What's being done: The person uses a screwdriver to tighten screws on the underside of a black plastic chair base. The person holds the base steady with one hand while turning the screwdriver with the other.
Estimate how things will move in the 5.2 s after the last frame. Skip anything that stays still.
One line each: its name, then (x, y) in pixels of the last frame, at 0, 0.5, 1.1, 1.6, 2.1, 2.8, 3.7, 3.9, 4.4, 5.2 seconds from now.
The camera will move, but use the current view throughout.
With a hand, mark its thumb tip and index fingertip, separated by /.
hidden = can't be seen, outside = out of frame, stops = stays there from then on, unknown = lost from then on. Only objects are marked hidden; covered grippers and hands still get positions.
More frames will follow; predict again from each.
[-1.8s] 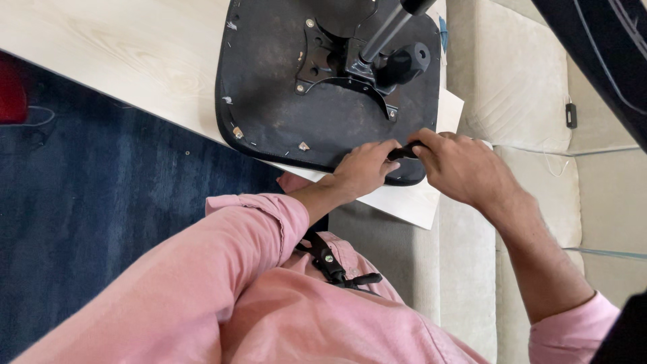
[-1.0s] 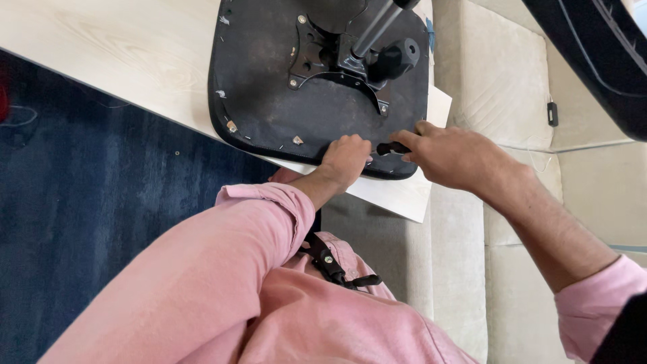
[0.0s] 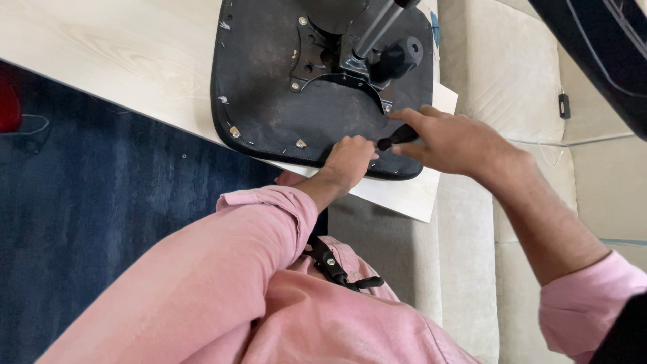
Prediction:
black-handled screwdriver: (394, 139) (390, 138) (389, 135) (391, 139) (390, 144) (396, 140) (407, 136) (415, 132) (408, 134) (406, 133)
left hand: (377, 155)/(368, 154) (379, 156)/(370, 159) (372, 161)/(375, 155) (374, 157)/(374, 159) (394, 161)/(393, 150) (405, 160)/(397, 139) (410, 160)/(408, 130) (404, 151)/(402, 130) (401, 154)/(399, 132) (409, 157)/(396, 129)
right hand: (396, 148)/(397, 115) (394, 140)/(413, 135) (396, 122)/(419, 137) (389, 115)/(416, 142) (400, 145)/(401, 134) (418, 146)/(398, 125) (415, 140)/(412, 124) (409, 138)/(419, 118) (421, 128)/(425, 124) (419, 129)/(427, 122)

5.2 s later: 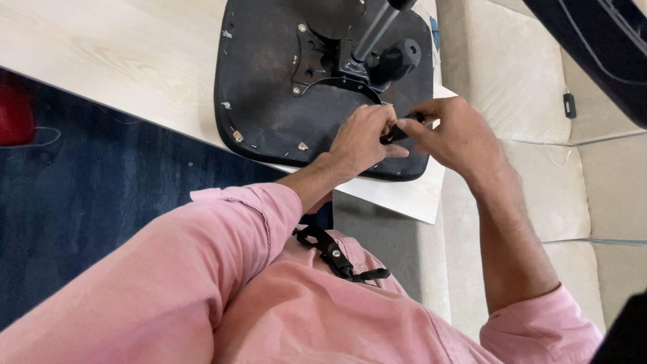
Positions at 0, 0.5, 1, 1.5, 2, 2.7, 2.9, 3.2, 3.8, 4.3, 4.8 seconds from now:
black-handled screwdriver: (397, 132) (404, 131) (403, 126) (402, 126) (401, 130) (404, 123) (403, 130) (402, 129) (401, 140) (400, 144) (399, 149)
left hand: (402, 156)/(388, 129) (402, 147)/(403, 130) (405, 144)/(400, 131) (404, 141)/(401, 131) (407, 151)/(393, 133) (404, 144)/(402, 118) (404, 145)/(408, 121) (402, 146)/(402, 125) (403, 154)/(403, 126) (404, 159)/(400, 133) (403, 164)/(396, 141)
right hand: (409, 127)/(417, 121) (414, 131)/(406, 115) (406, 127)/(410, 106) (407, 133)/(400, 112) (420, 113)/(437, 105) (398, 125)/(411, 110) (410, 131)/(408, 116) (400, 136)/(398, 109) (413, 136)/(414, 125) (410, 129)/(419, 141) (412, 122)/(418, 146)

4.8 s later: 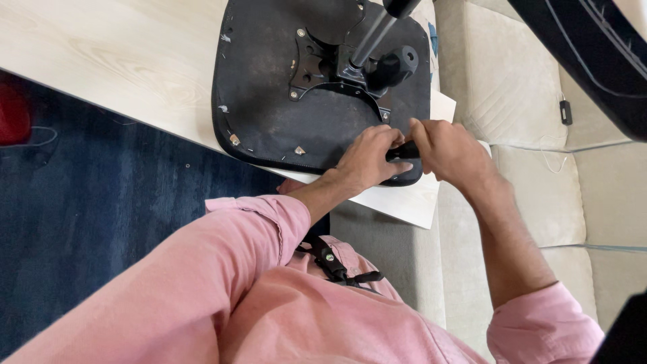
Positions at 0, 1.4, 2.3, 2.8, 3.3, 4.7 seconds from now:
black-handled screwdriver: (403, 151) (399, 145) (400, 146) (395, 141) (396, 140) (401, 145)
left hand: (406, 166)/(400, 143) (404, 160)/(400, 146) (397, 159)/(397, 147) (397, 155)/(389, 143) (398, 156)/(399, 134) (403, 154)/(399, 143)
right hand: (416, 125)/(422, 149) (408, 147)/(416, 134) (413, 149)/(411, 134) (408, 114)/(424, 137) (404, 135)/(423, 129) (409, 124)/(429, 159)

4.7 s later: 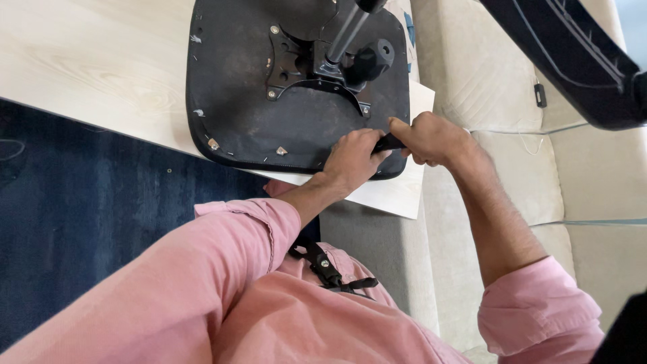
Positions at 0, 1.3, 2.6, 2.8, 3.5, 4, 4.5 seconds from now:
left hand: (389, 151)/(385, 141) (390, 150)/(378, 138) (359, 158)/(355, 157) (357, 160)/(357, 158) (364, 159)/(356, 161) (362, 159)/(357, 157) (361, 159)/(359, 156)
right hand: (393, 122)/(415, 156) (376, 123)/(408, 147) (374, 132)/(387, 108) (390, 152)/(380, 132) (388, 133)/(391, 134) (375, 148)/(370, 120) (374, 135)/(380, 132)

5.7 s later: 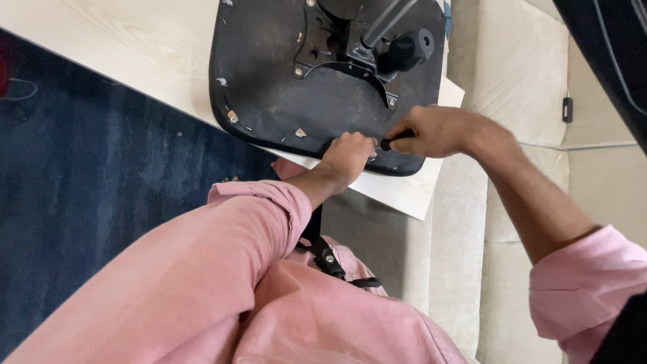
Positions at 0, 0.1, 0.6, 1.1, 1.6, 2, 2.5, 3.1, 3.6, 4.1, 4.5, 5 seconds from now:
black-handled screwdriver: (394, 140) (391, 139) (391, 134) (390, 131) (389, 133) (395, 134) (400, 131) (404, 125) (397, 131) (393, 136) (398, 127) (394, 124)
left hand: (373, 152)/(371, 150) (372, 151)/(370, 150) (372, 150)/(371, 149) (373, 148)/(373, 145) (373, 149)/(370, 148) (394, 145)/(397, 128) (396, 141)/(398, 126) (393, 136)/(394, 124) (399, 143)/(389, 129) (393, 147)/(384, 129) (388, 137)/(391, 123) (391, 141)/(394, 116)
right hand: (391, 147)/(384, 137) (396, 141)/(392, 136) (379, 118)/(380, 118) (428, 70)/(418, 111) (427, 81)/(412, 118) (431, 89)/(433, 131) (463, 77)/(430, 123) (455, 76)/(424, 110) (440, 78)/(419, 121) (425, 81)/(422, 130) (413, 96)/(411, 109) (404, 119)/(409, 99)

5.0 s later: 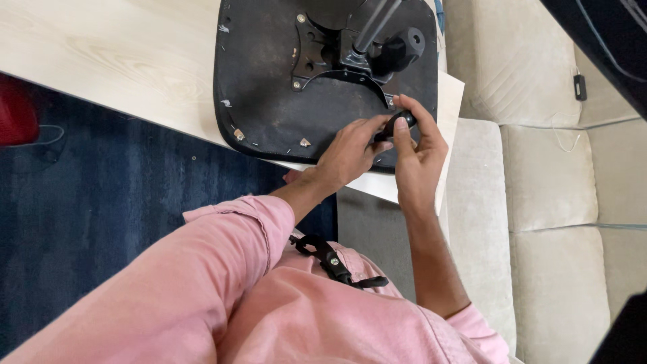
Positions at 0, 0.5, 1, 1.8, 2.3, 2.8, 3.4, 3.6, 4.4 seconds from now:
black-handled screwdriver: (391, 128) (395, 131) (405, 132) (403, 135) (404, 134) (400, 133) (399, 137) (400, 132) (407, 132)
left hand: (391, 145)/(392, 120) (397, 147)/(398, 121) (403, 147)/(405, 124) (405, 149)/(405, 125) (404, 146)/(404, 121) (399, 144)/(400, 125) (402, 151)/(392, 130) (404, 144)/(404, 119) (404, 146)/(406, 119)
right hand: (399, 123)/(402, 103) (404, 122)/(415, 99) (426, 124)/(431, 103) (417, 128)/(429, 107) (421, 132)/(430, 111) (417, 126)/(419, 106) (410, 129)/(417, 117) (419, 127)/(427, 108) (422, 132)/(432, 108)

